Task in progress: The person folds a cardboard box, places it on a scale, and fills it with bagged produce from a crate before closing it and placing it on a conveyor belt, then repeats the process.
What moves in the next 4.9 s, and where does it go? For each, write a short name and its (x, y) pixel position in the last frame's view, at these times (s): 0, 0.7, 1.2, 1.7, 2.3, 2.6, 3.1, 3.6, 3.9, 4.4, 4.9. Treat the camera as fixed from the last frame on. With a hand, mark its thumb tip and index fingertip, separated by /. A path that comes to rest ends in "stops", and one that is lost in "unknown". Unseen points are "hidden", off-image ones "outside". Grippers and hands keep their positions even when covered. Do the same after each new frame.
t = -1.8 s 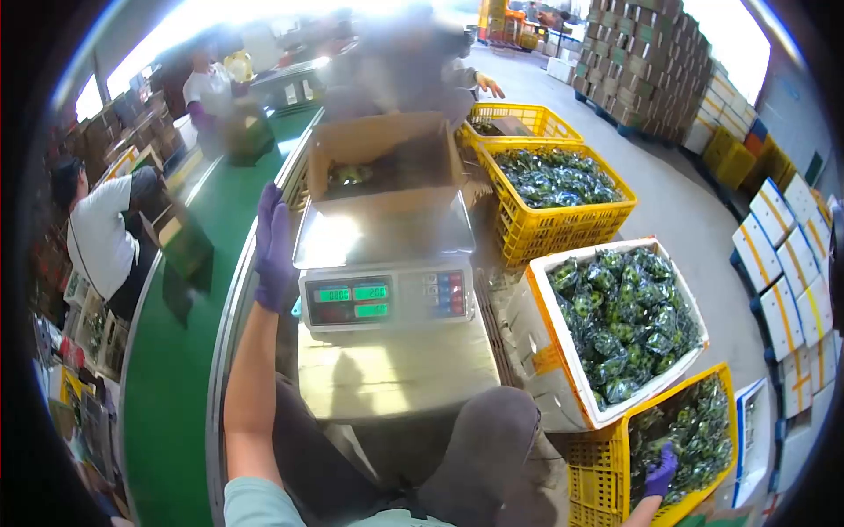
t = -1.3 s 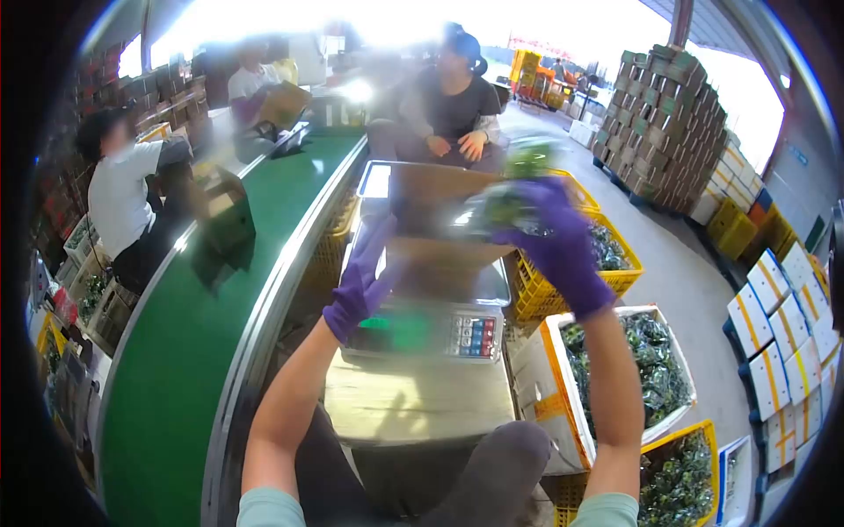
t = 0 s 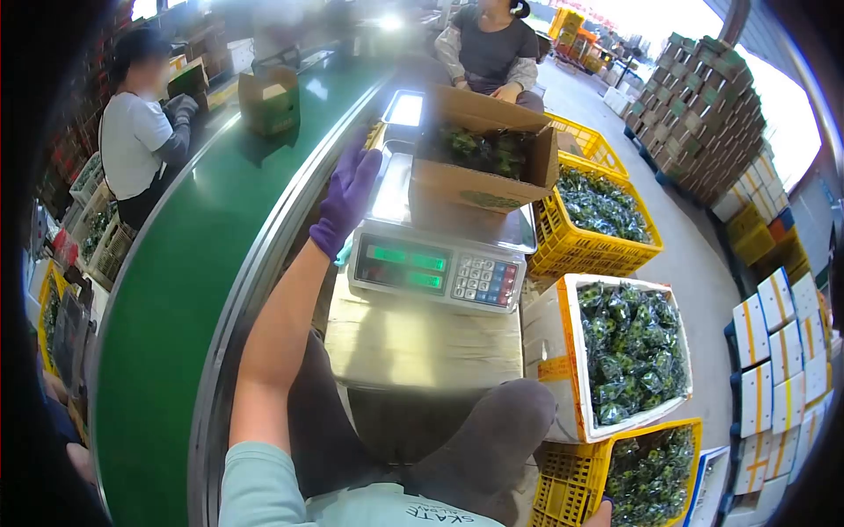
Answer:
cardboard box with green print: (484, 158) (483, 156) (487, 158) (427, 342) (429, 363) (425, 364) (418, 352) (406, 358) (411, 356) (412, 353) (415, 372)
left hand: (376, 153)/(365, 129) (409, 127)/(416, 123) (426, 155)/(428, 143) (366, 262)/(369, 251) (410, 359)/(422, 345) (406, 369)/(428, 341) (405, 318)/(426, 287) (461, 348)/(481, 289) (463, 336)/(477, 264) (421, 401)/(459, 326) (375, 412)/(447, 377)

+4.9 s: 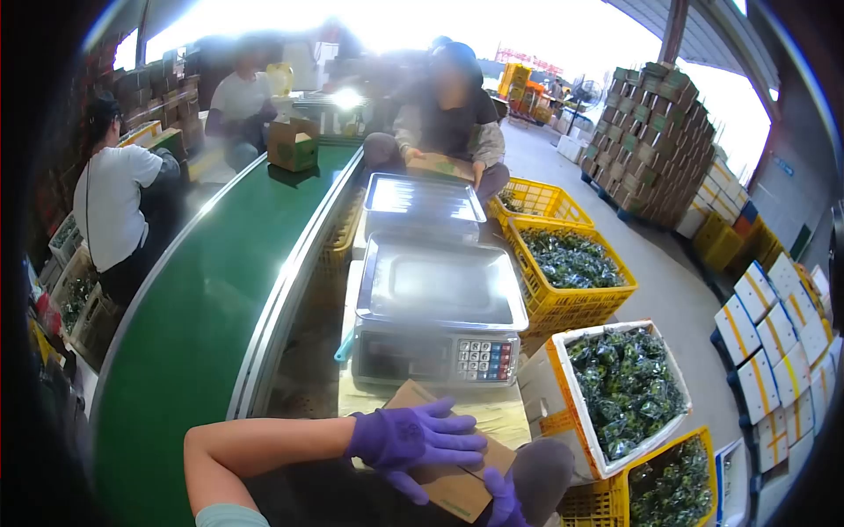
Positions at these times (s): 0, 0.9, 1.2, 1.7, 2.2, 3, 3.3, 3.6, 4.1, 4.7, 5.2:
cardboard box with green print: (446, 455) (424, 430) (306, 364) (184, 322) stops
cardboard box with green print: hidden hidden hidden hidden hidden (542, 385) (541, 384) (519, 392) (549, 360) (522, 328) (547, 397)
left hand: (419, 497)/(480, 455) outside/(526, 526) outside (417, 518)/(409, 467) (486, 490)/(502, 470) (481, 467)/(492, 449) (479, 470)/(487, 451) (477, 472)/(484, 453) (474, 473)/(481, 454) (476, 391)/(483, 369) (493, 450)/(482, 440)
right hand: (492, 474)/(480, 451) (519, 468)/(497, 445) (391, 378)/(364, 361) (224, 317)/(235, 311) (557, 372)/(561, 370) (549, 393)/(546, 395) (554, 389)/(552, 388) (516, 409)/(524, 400) (568, 395)/(568, 399) (595, 421)/(583, 405) (588, 382)/(596, 358)

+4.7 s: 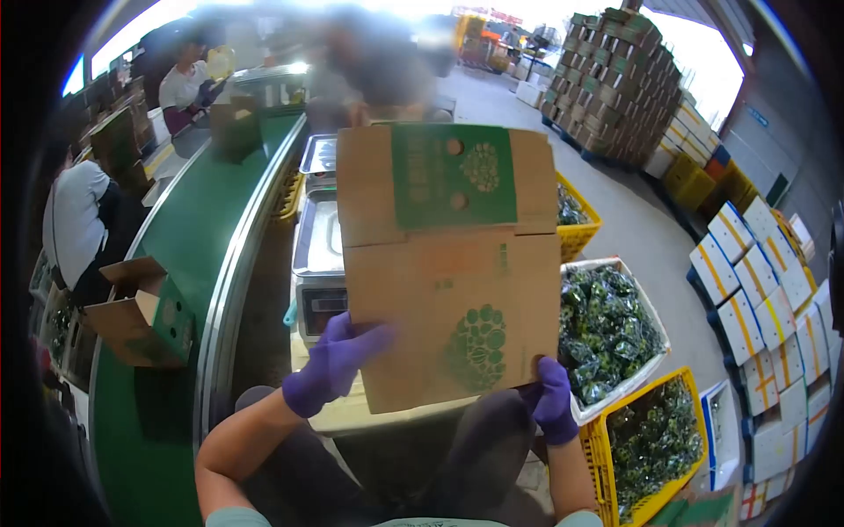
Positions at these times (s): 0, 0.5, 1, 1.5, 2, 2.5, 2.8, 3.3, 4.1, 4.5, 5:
cardboard box with green print: (448, 263) (476, 337) (443, 376) (453, 390) (455, 367) (475, 387) (618, 282) (605, 309) (607, 305) (602, 308) (596, 307)
handful of bagged green produce: hidden hidden hidden hidden hidden hidden hidden (625, 329) (622, 340) (617, 337) (620, 305)
left hand: (387, 332)/(399, 309) (412, 398)/(399, 387) (431, 402)/(428, 358) (406, 317)/(431, 267) (419, 340)/(425, 271) (445, 411)/(467, 294) (618, 277)/(605, 224) (601, 289)/(588, 269) (616, 285)/(604, 268) (604, 287)/(589, 267) (597, 286)/(577, 267)
right hand: (551, 362)/(537, 345) (527, 318)/(539, 292) (536, 336)/(548, 284) (471, 374)/(478, 353) (462, 376)/(468, 363) (543, 350)/(565, 295) (643, 316)/(658, 319) (626, 325)/(625, 322) (629, 330)/(632, 336) (617, 332)/(619, 326) (620, 323)/(609, 315)

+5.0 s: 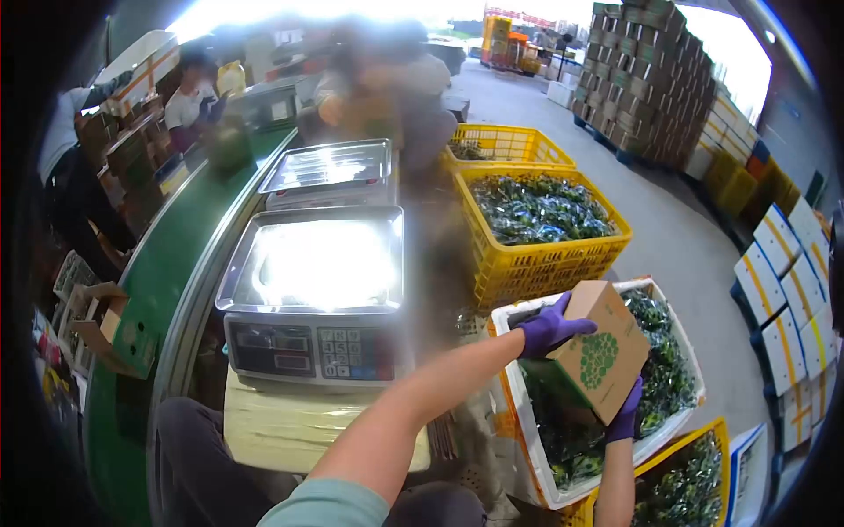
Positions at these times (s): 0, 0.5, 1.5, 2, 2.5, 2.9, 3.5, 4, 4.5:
cardboard box with green print: (593, 353) (564, 324) (549, 344) (547, 348) (557, 351) (451, 342) (222, 230) (228, 271) (269, 272)
handful of bagged green produce: (630, 351) (619, 285) (569, 338) hidden hidden hidden hidden hidden hidden
handful of bagged green produce: hidden hidden (635, 382) (669, 384) (651, 356) hidden hidden hidden hidden
left hand: (594, 326)/(575, 294) (490, 312)/(528, 316) (452, 341)/(491, 345) (457, 354)/(491, 348) (452, 366)/(511, 361) (324, 370)/(408, 360) (204, 286)/(237, 283) (201, 334)/(241, 332) (255, 403)/(285, 393)
right hand: (635, 370)/(621, 357) (616, 273)/(616, 249) (602, 398)/(632, 382) (679, 372)/(691, 365) (629, 303)/(635, 288) (293, 437)/(421, 240) (236, 250)/(214, 231) (239, 319)/(227, 284) (294, 345)/(282, 320)

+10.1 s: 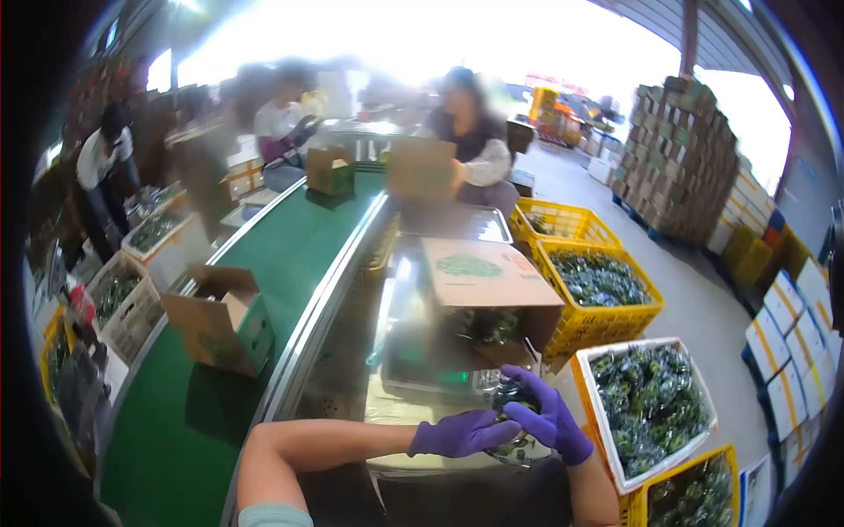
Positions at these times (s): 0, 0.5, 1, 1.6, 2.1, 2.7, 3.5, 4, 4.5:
cardboard box with green print: (488, 300) (488, 300) (488, 300) (488, 300) (488, 300) (486, 307) (511, 323) (510, 409) (520, 410)
single bagged green fruit: (514, 415) (701, 415) hidden hidden hidden hidden hidden hidden hidden
left hand: (515, 430)/(511, 440) (507, 470)/(506, 461) (498, 489)/(499, 474) (481, 493)/(477, 478) (374, 204)/(406, 196) (425, 253)/(433, 252) (427, 266)/(444, 269) (441, 369)/(461, 399) (446, 364)/(473, 391)
right hand: (508, 410)/(507, 370) (720, 409)/(729, 395) (635, 444)/(653, 440) (641, 445)/(643, 450) (582, 391)/(617, 359) (495, 375)/(544, 302) (547, 351)/(575, 292) (573, 421)/(592, 371) (587, 411)/(578, 399)

